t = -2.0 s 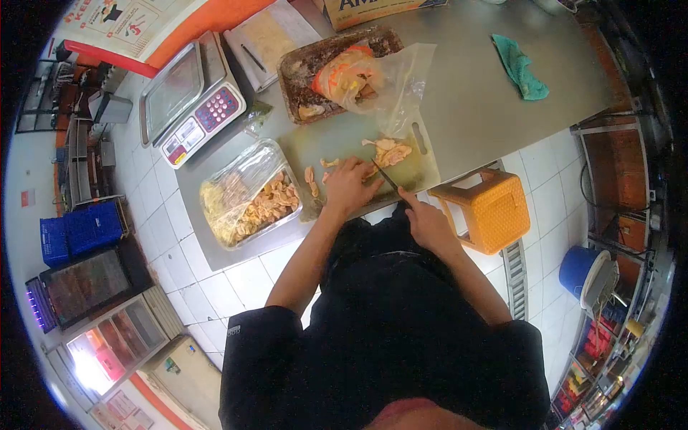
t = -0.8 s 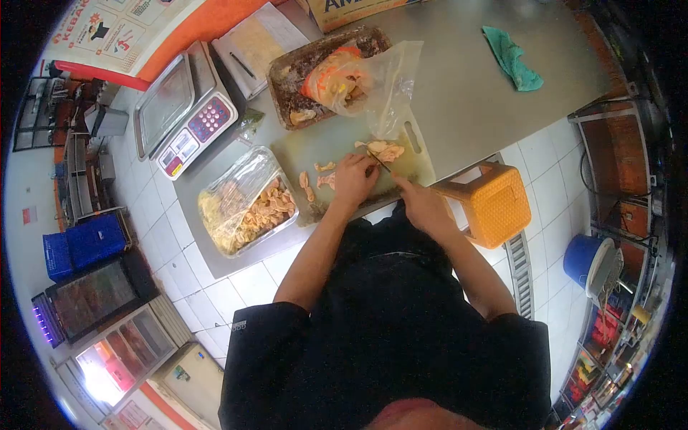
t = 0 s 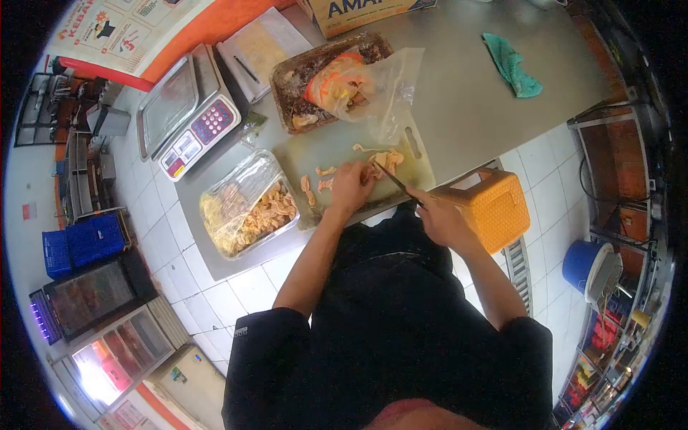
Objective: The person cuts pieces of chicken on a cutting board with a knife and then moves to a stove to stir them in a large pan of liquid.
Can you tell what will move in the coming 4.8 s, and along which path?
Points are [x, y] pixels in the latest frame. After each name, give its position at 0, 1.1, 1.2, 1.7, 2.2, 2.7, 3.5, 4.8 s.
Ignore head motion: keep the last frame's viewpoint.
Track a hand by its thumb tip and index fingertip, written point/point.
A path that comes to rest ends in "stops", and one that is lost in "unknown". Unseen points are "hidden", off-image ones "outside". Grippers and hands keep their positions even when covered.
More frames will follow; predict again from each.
kitchen knife: [397, 182] [374, 171] [387, 183] [407, 177] [400, 179] [380, 186] [362, 171] [371, 163]
left hand: [370, 177]/[369, 174] [373, 179]/[370, 176] [369, 176]/[367, 173] [375, 160]/[368, 151] [369, 182]/[363, 180] [366, 185]/[364, 180] [367, 187]/[365, 181] [376, 181]/[375, 177]
right hand: [421, 212]/[414, 189] [397, 199]/[383, 177] [413, 212]/[399, 190] [424, 207]/[420, 184] [415, 208]/[410, 186] [401, 217]/[394, 195] [382, 200]/[375, 179] [390, 193]/[384, 171]

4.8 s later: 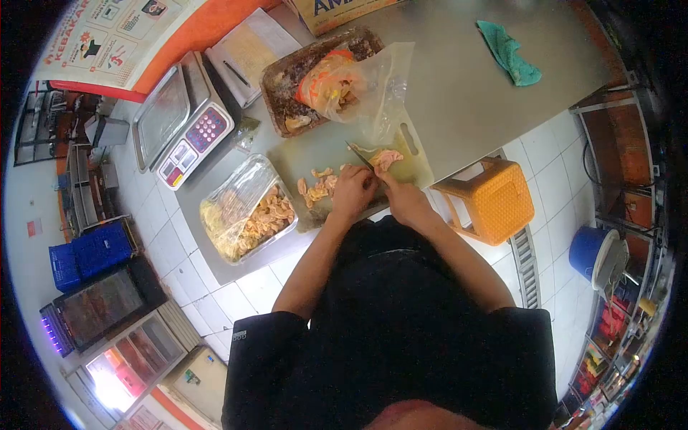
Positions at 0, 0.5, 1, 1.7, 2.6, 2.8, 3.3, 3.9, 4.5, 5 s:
kitchen knife: [367, 162] [407, 176] [409, 172] [370, 164] [404, 177] [408, 178] [385, 173] [381, 169] [431, 178] [444, 182]
raw chicken pieces: [385, 159] [384, 159] [381, 164] [386, 160] [386, 163] [380, 168] [383, 163] [381, 164] [326, 189] [340, 185]
left hand: [373, 180]/[372, 177] [374, 158]/[368, 150] [368, 181]/[358, 178] [374, 176]/[370, 173] [379, 175]/[375, 176] [365, 181]/[360, 174] [379, 175]/[376, 171] [377, 174]/[372, 169] [393, 173]/[388, 162] [358, 182]/[336, 163]
right hand: [387, 192]/[380, 170] [423, 203]/[419, 179] [419, 200]/[417, 176] [389, 195]/[384, 173] [421, 208]/[417, 183] [424, 206]/[419, 183] [408, 205]/[398, 181] [407, 204]/[394, 178] [446, 214]/[445, 188] [452, 213]/[454, 188]

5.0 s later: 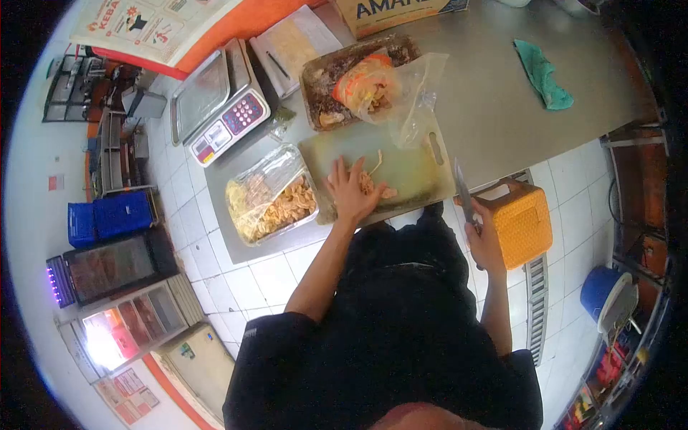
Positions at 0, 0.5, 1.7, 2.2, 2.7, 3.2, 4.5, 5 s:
kitchen knife: [464, 195] [465, 185] [457, 180] [444, 175] [423, 167] [371, 155] hidden hidden
raw chicken pieces: [363, 184] [354, 181] [286, 204] [278, 211] [282, 204] [283, 199] hidden hidden
left hand: [381, 184]/[363, 162] [370, 185]/[354, 168] [291, 192]/[282, 193] [287, 199]/[281, 189] [291, 196]/[281, 187] [285, 202]/[277, 194] [556, 243]/[550, 248] [637, 215]/[631, 213]
right hand: [468, 227]/[474, 202] [470, 215]/[472, 189] [459, 211]/[464, 183] [445, 205]/[450, 176] [434, 192]/[435, 169] [387, 172]/[383, 151] [601, 323]/[602, 318] [634, 295]/[632, 293]

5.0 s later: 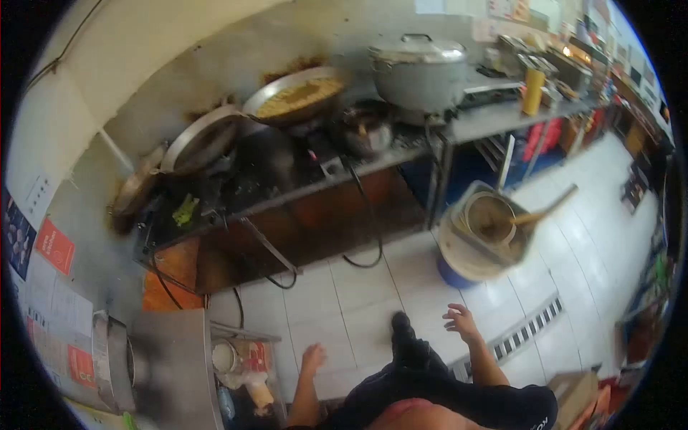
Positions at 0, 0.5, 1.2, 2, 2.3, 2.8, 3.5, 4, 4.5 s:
wooden-handled strainer ladle: [363, 126] [356, 120] [365, 102] [312, 71] [286, 84] [279, 87] [306, 80] [298, 88] [275, 86]
left hand: [319, 344]/[322, 347] [302, 303]/[308, 309] [285, 216]/[292, 223] [290, 253]/[295, 263] [294, 280]/[304, 283] [282, 267]/[288, 274] [286, 267]/[291, 275] [289, 273]/[296, 280] [290, 285]/[297, 291]
right hand: [448, 311]/[448, 305] [360, 120]/[362, 128] [381, 122]/[381, 114] [323, 75]/[324, 74] [301, 86]/[300, 84] [304, 78]/[297, 77] [322, 66]/[316, 69] [312, 87]/[309, 86] [292, 86]/[292, 85]

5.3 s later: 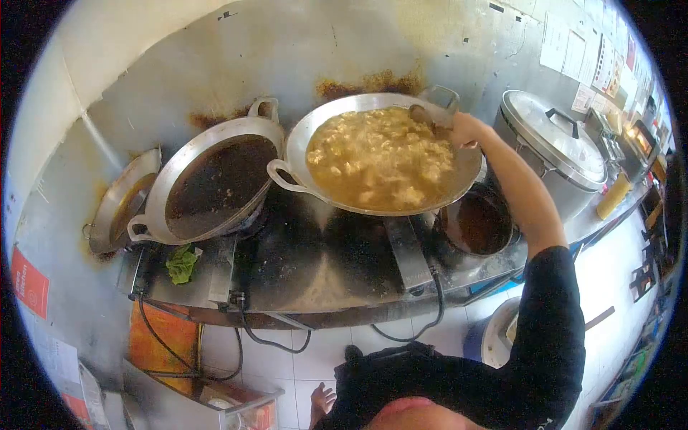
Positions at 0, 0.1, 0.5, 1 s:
wooden-handled strainer ladle: [432, 121] [424, 126] [377, 153] [373, 174]
right hand: [461, 136]/[463, 140] [448, 146]/[452, 149] [411, 163]/[410, 164] [435, 185]/[424, 175]

